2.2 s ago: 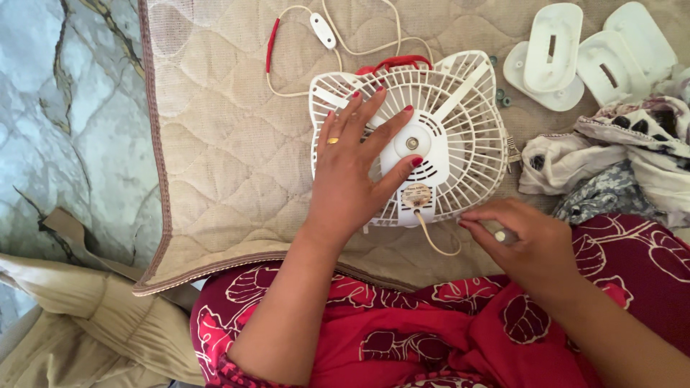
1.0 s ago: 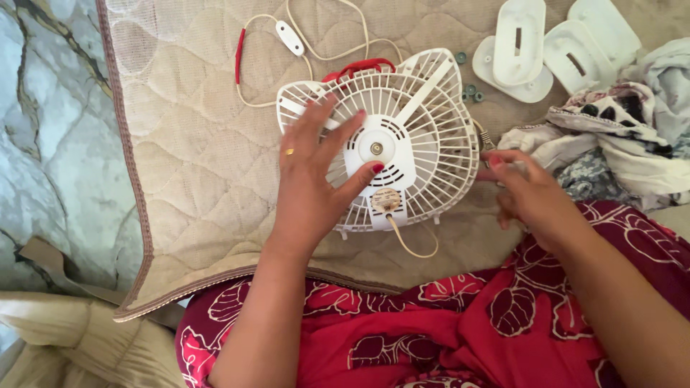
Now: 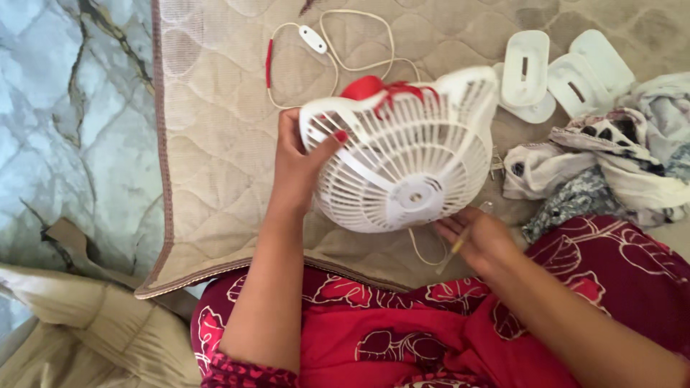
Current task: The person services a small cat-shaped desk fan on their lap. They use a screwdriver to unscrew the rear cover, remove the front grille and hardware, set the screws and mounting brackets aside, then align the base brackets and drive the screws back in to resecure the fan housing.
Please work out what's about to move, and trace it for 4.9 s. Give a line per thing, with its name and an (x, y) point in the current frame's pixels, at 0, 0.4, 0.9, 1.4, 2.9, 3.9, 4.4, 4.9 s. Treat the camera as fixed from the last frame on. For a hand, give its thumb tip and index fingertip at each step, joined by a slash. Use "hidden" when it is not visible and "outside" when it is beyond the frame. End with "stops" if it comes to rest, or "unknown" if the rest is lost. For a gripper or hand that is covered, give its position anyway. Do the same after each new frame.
white cat-shaped desk fan: (399, 154) (536, 209) (519, 205) (361, 138) (373, 123) (379, 120) (367, 125) (368, 124)
yellow-handled screwdriver: (464, 237) (463, 234) (463, 229) (462, 224) (510, 193) (477, 196) (475, 196) (475, 189)
left hand: (341, 134)/(314, 114) (505, 324)/(516, 301) (509, 328)/(521, 291) (262, 132)/(270, 107) (281, 108)/(301, 101) (286, 106)/(299, 96) (272, 114)/(295, 107) (270, 117)/(292, 108)
right hand: (459, 205)/(446, 198) (484, 160)/(459, 153) (482, 145)/(457, 137) (451, 187)/(441, 183) (497, 170)/(486, 143) (466, 211)/(460, 207) (456, 208)/(455, 209) (449, 203)/(459, 199)

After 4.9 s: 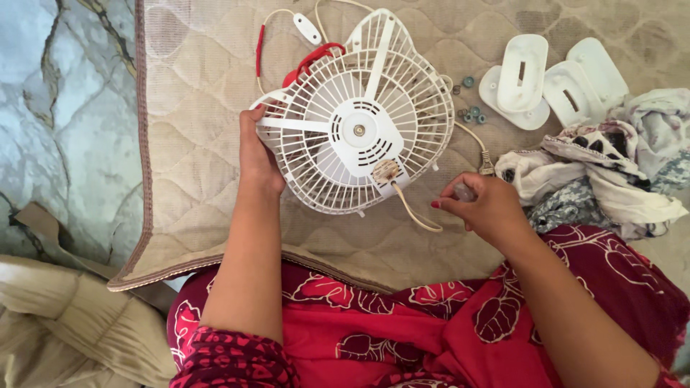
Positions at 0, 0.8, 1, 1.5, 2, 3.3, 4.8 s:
white cat-shaped desk fan: (359, 121) (436, 212) (428, 249) (431, 253) (436, 257) (406, 176) (418, 184)
yellow-handled screwdriver: (464, 192) (535, 156) (527, 159) (509, 168) (498, 193) hidden hidden
left hand: (258, 109)/(282, 100) (351, 270)/(378, 215) (349, 294)/(384, 258) (354, 268)/(372, 240) (351, 324)/(415, 208) (328, 152)/(346, 114) (347, 190)/(356, 131)
right hand: (437, 205)/(447, 201) (516, 147)/(511, 150) (481, 168)/(478, 168) (478, 169)/(475, 165) (481, 204)/(484, 201) (477, 179)/(477, 173) (495, 143)/(503, 112)

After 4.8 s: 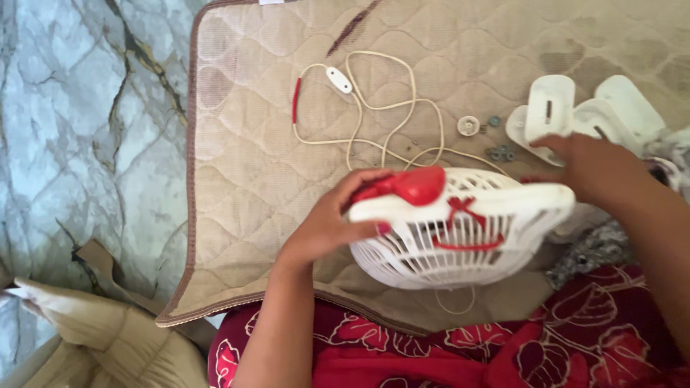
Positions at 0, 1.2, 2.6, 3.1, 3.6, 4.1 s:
white cat-shaped desk fan: (453, 226) (429, 187) (458, 208) (454, 233) (443, 220) (445, 223)
yellow-handled screwdriver: hidden hidden (529, 249) (572, 174) (563, 223) (568, 220)
left hand: (382, 232)/(389, 174) (338, 159)/(374, 162) (416, 209)/(419, 189) (376, 218)/(398, 185) (403, 235)/(385, 156) (404, 251)/(385, 174)
right hand: (528, 179)/(534, 148) (547, 200)/(544, 157) (486, 254)/(500, 238) (533, 173)/(544, 168) (529, 228)/(528, 185) (531, 230)/(529, 182)

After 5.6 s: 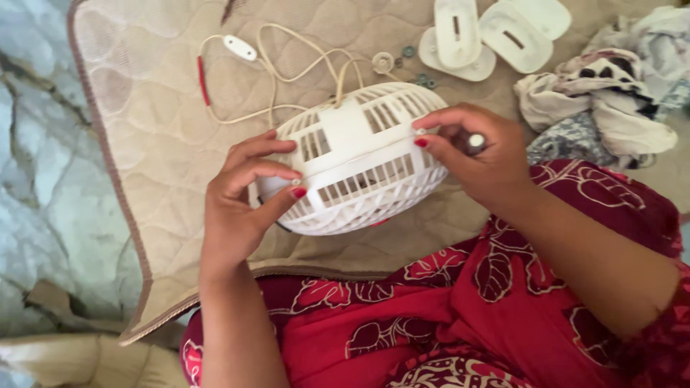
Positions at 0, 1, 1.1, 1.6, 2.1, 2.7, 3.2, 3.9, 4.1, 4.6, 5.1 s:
white cat-shaped desk fan: (353, 158) (359, 164) (355, 164) (354, 166) (354, 166) (354, 173) (353, 171) (352, 168) (349, 170) (358, 172) (359, 168)
yellow-handled screwdriver: (474, 143) (474, 164) (470, 167) (493, 97) hidden hidden (594, 160) (604, 169) (613, 164) (560, 144) (615, 139)
left hand: (302, 196)/(294, 178) (301, 197)/(296, 180) (299, 194)/(294, 180) (295, 194)/(289, 177) (298, 191)/(288, 176) (293, 195)/(285, 181) (295, 194)/(287, 180) (295, 191)/(287, 176) (290, 190)/(282, 177) (290, 193)/(281, 184) (297, 192)/(288, 182)
right hand: (425, 145)/(424, 128) (426, 162)/(429, 144) (423, 164)/(426, 146) (466, 99)/(462, 87) (455, 105)/(464, 63) (469, 82)/(471, 58) (653, 242)/outside (683, 227)/outside outside (575, 188)/(615, 105) (598, 202)/(639, 118)

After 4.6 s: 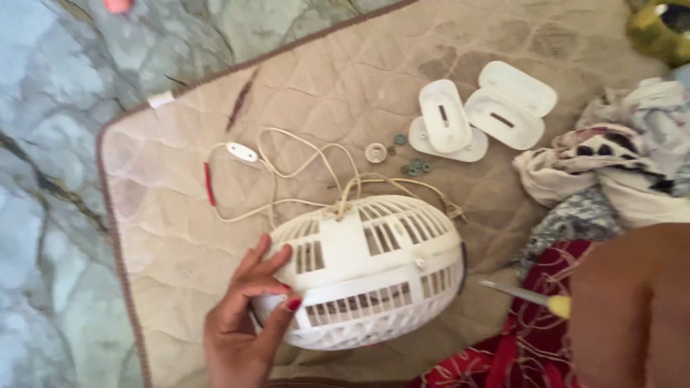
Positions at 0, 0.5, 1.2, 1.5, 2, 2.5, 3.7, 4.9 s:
yellow-handled screwdriver: (554, 304) (612, 325) (504, 178) (490, 143) (502, 133) hidden (592, 193) (509, 347)
white slotted base bracket: (444, 114) (444, 114) (444, 114) (444, 114) (446, 112) (465, 97) (464, 183) (454, 238)
left hand: (292, 300)/(282, 292) (298, 301)/(287, 293) (303, 292)/(289, 286) (305, 294)/(291, 285) (302, 296)/(290, 283) (303, 293)/(289, 280) stops
right hand: (584, 358)/(604, 272) outside/(631, 314) (455, 173)/(449, 150) (464, 152)/(461, 135) (470, 137)/(485, 132) (498, 107)/(497, 111) (514, 212)/(513, 167) (523, 253)/(506, 240)

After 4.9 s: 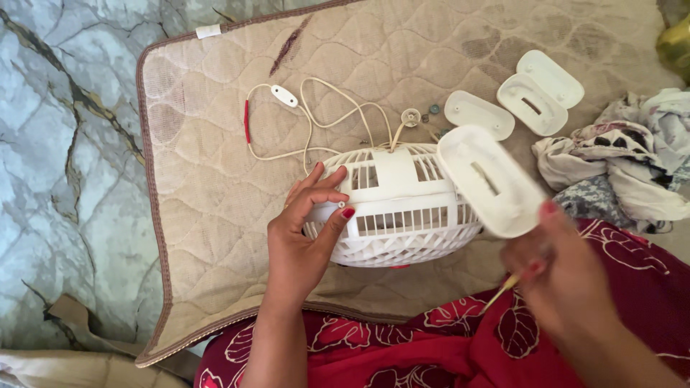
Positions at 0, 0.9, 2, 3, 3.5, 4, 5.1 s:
yellow-handled screwdriver: (512, 280) (527, 244) (571, 111) (349, 156) (522, 139) (522, 210) (528, 152)
white slotted base bracket: (491, 180) (462, 191) stops
white slotted base bracket: (532, 105) (532, 105) (530, 107) (342, 211) (340, 205) stops
left hand: (352, 210)/(346, 199) (353, 211)/(346, 200) (353, 213)/(343, 187) (280, 189)/(314, 161) (346, 244)/(301, 146) (370, 284)/(302, 149) (286, 214)/(302, 145)
right hand: (539, 204)/(524, 196) (489, 236)/(498, 193) (526, 116)/(557, 105) (331, 189)/(304, 166) (461, 162)/(453, 112) (482, 258)/(491, 154) (507, 141)/(495, 113)

